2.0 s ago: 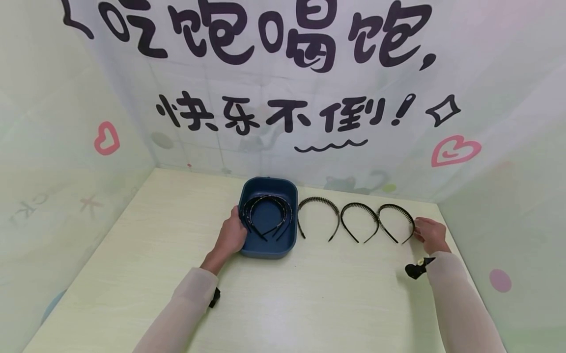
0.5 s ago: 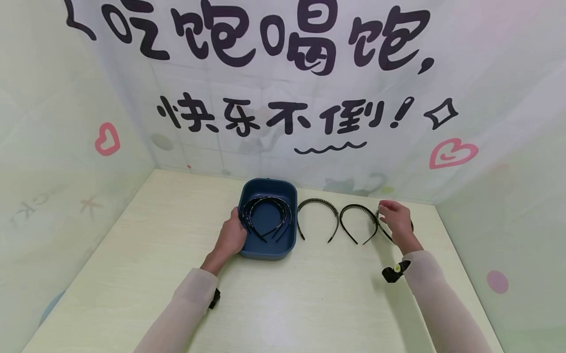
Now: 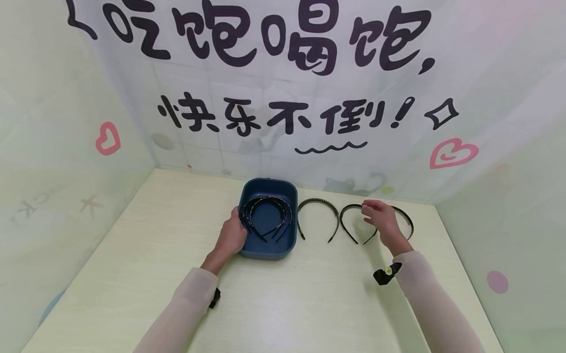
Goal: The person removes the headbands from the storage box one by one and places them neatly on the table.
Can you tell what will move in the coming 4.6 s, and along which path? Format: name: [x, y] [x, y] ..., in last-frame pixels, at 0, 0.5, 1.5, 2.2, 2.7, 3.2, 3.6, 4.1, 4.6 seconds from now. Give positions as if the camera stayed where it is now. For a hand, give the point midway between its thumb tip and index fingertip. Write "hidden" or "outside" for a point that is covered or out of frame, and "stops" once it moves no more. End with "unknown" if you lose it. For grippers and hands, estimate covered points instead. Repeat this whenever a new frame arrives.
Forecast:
right hand: [355, 204] [333, 205] [286, 213] [269, 216] [268, 212] [274, 204] [273, 204] [273, 207] [279, 204]

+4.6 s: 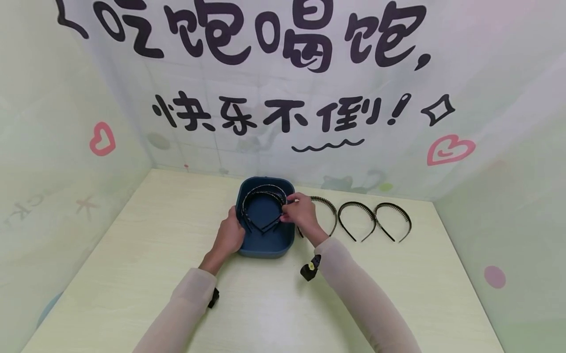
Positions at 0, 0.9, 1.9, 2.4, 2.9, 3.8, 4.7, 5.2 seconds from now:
black toothed headband: [264, 208] [280, 211] [309, 235] [316, 249] [317, 256] [314, 264] stops
right hand: [276, 203] [292, 210] [321, 235] [327, 249] [330, 254] [327, 259] [330, 261] [329, 247]

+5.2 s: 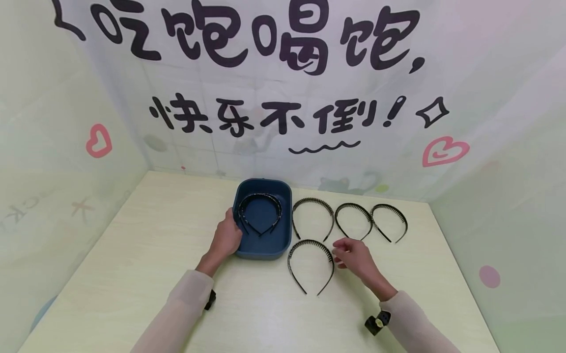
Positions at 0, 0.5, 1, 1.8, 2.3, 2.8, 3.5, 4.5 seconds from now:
black toothed headband with rhinestones: [260, 215] [260, 215] [260, 215] [259, 214] [259, 213] [258, 210] [257, 209] [260, 196]
right hand: [326, 248] [291, 231] [267, 216] unknown

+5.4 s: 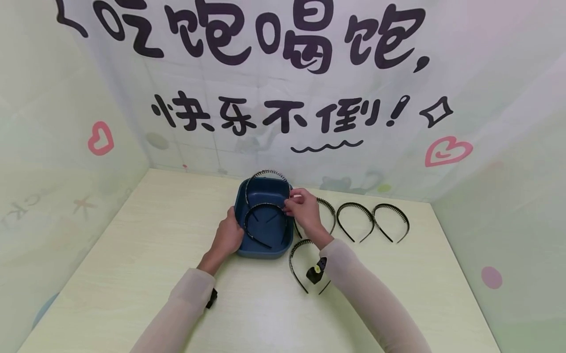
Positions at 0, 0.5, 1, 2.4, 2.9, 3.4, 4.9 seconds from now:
black toothed headband with rhinestones: [268, 196] [275, 205] [294, 210] [336, 246] [345, 257] [354, 263] [359, 270]
right hand: [278, 197] [288, 202] [306, 206] [346, 239] [355, 249] [364, 256] [371, 263]

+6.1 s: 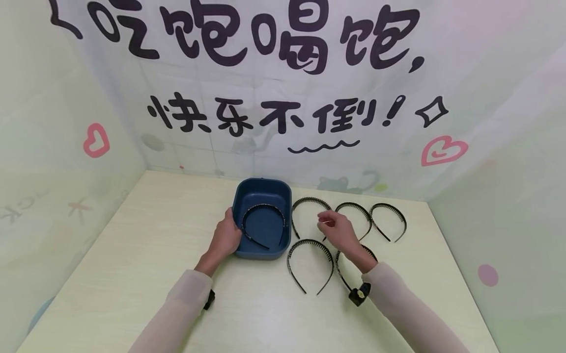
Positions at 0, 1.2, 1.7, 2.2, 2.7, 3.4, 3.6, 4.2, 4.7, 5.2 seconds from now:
black toothed headband with spaced beads: [264, 227] [262, 226] [259, 227] [254, 229] [254, 229] [264, 225] [267, 225] [284, 225] [299, 230] [314, 237]
right hand: [310, 219] [255, 212] [258, 212] [262, 210] [262, 216] [276, 214] [281, 214] [297, 216] [312, 223] [326, 228]

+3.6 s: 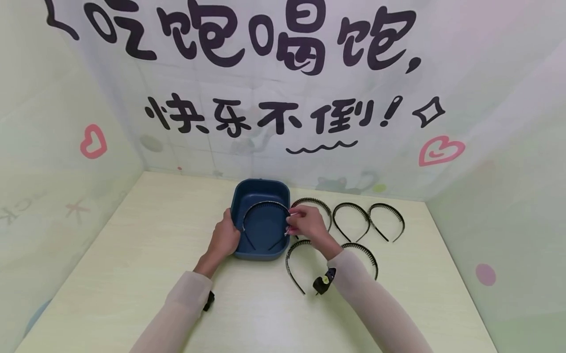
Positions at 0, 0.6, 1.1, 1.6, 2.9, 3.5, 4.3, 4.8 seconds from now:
black toothed headband with spaced beads: [265, 226] [282, 225] [297, 231] [312, 237] [355, 250] [373, 255] [396, 264] [399, 270]
right hand: [280, 215] [295, 217] [310, 223] [325, 228] [365, 243] [382, 251] [406, 261] [409, 264]

